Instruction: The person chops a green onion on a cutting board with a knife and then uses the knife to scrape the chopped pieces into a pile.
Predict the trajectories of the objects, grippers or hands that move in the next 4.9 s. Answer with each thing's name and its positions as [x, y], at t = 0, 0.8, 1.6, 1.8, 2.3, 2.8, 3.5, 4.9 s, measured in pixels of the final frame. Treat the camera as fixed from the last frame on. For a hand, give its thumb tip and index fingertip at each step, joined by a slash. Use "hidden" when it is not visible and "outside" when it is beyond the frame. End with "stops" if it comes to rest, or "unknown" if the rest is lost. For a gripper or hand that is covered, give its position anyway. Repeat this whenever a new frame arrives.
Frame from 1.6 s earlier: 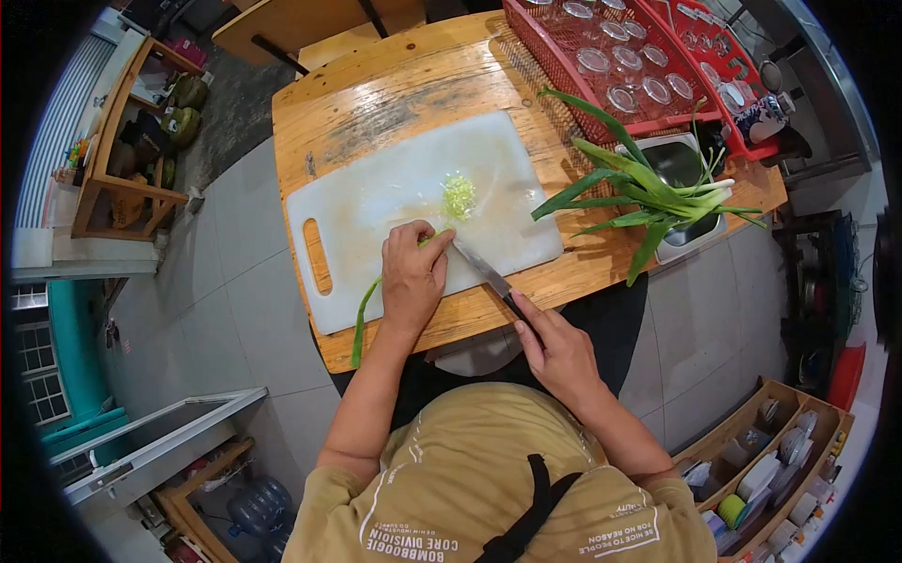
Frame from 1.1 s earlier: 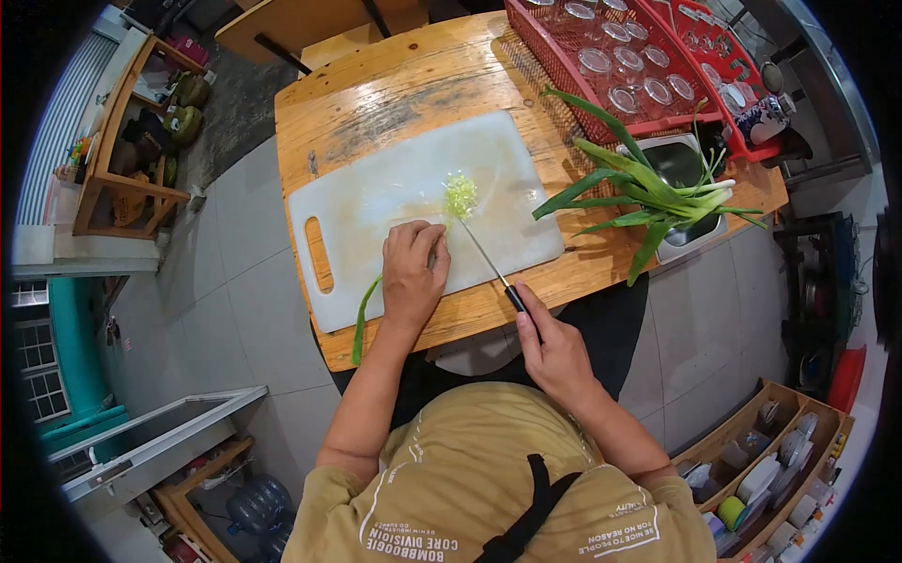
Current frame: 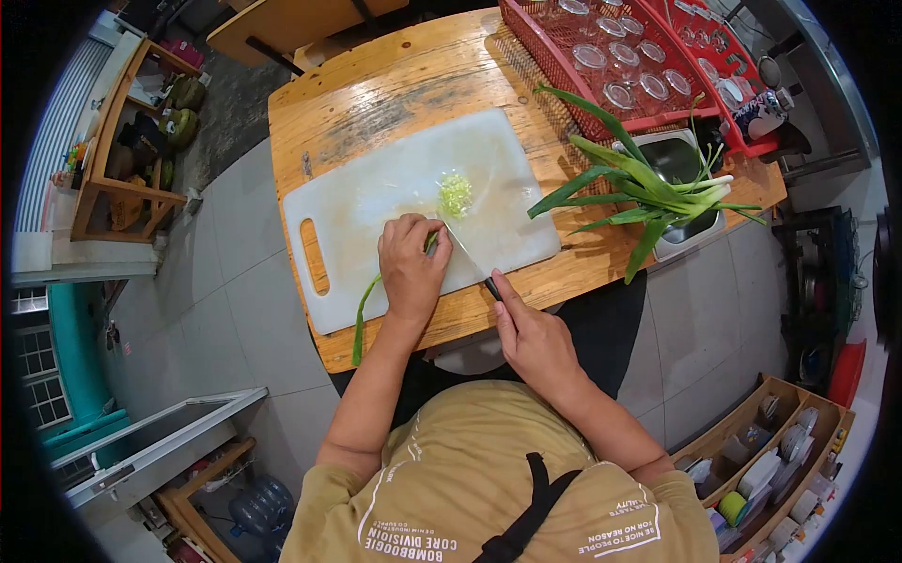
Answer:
black-handled kitchen knife: [478, 269] [479, 267] [491, 282] [482, 272] [483, 276] [481, 273] [490, 274] [498, 266]
right hand: [496, 306]/[497, 266] [495, 300]/[495, 262] [511, 322]/[513, 282] [503, 310]/[502, 271] [503, 314]/[505, 273] [500, 309]/[500, 270] [510, 313]/[510, 274] [522, 300]/[521, 270]

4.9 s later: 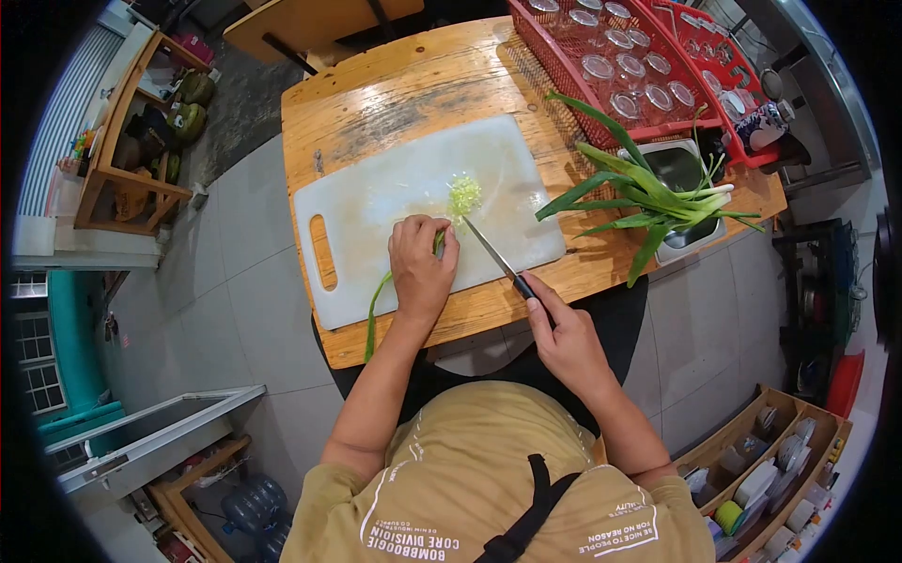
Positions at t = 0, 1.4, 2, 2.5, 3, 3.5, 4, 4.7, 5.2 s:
black-handled kitchen knife: [506, 266] [493, 272] [500, 269] [496, 268] [504, 277] [494, 272] [483, 265] [503, 247] [506, 269]
left hand: [448, 228]/[444, 223] [454, 229]/[451, 222] [453, 230]/[449, 224] [454, 233]/[451, 227] [445, 234]/[438, 218] [442, 232]/[432, 214] [437, 230]/[425, 210] [442, 231]/[436, 215] [443, 237]/[433, 222]
right hand: [528, 299]/[527, 270] [508, 306]/[510, 266] [520, 302]/[519, 269] [514, 301]/[514, 266] [527, 312]/[524, 276] [516, 304]/[514, 271] [503, 291]/[500, 261] [521, 276]/[519, 244] [529, 299]/[526, 270]

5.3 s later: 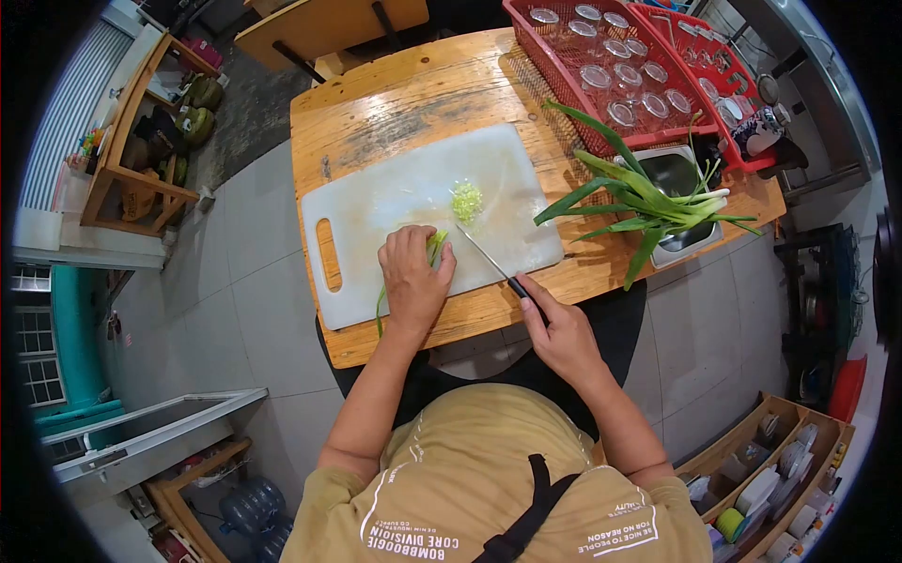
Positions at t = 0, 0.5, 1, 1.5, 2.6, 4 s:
black-handled kitchen knife: [502, 272] [504, 268] [491, 275] [489, 273] [484, 263] [507, 280]
right hand: [523, 299]/[521, 269] [523, 297]/[522, 265] [508, 307]/[507, 271] [505, 307]/[504, 270] [499, 295]/[499, 261] [529, 308]/[526, 281]

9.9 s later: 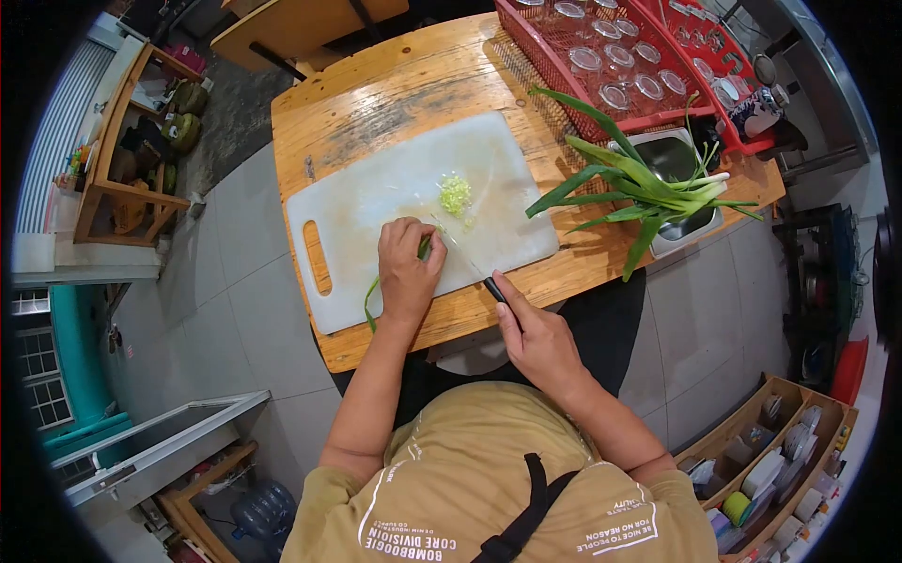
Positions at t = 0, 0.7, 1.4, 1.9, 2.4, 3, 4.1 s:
left hand: [434, 234]/[429, 230] [434, 234]/[429, 229] [434, 235]/[430, 230] [435, 234]/[429, 230] [435, 235]/[428, 229] [435, 235]/[429, 228] [433, 245]/[451, 227]

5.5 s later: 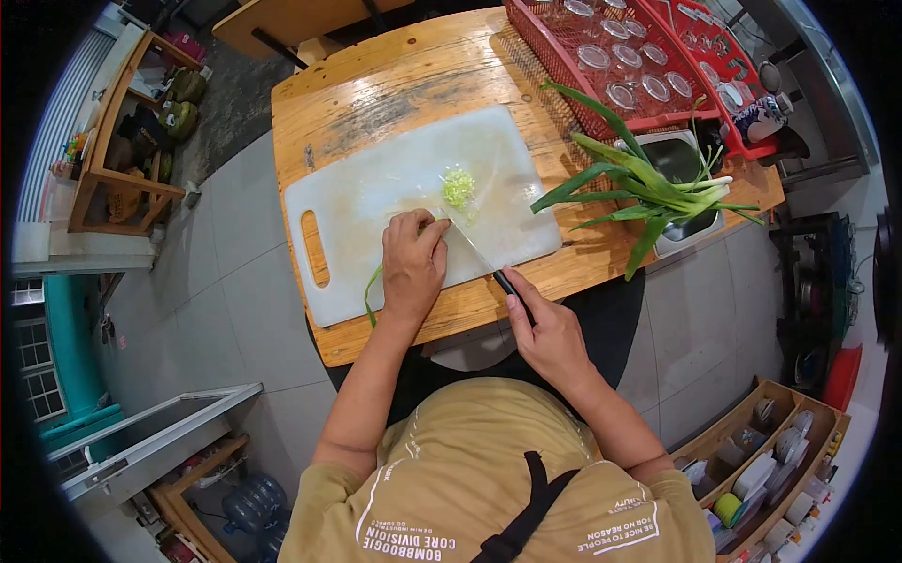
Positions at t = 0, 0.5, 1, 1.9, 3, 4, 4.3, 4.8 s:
left hand: [438, 239]/[445, 221] [438, 239]/[446, 221] [440, 237]/[452, 226] [441, 235]/[452, 226] [441, 240]/[449, 229] [440, 240]/[448, 227] [436, 234]/[442, 217] [429, 228]/[431, 207]

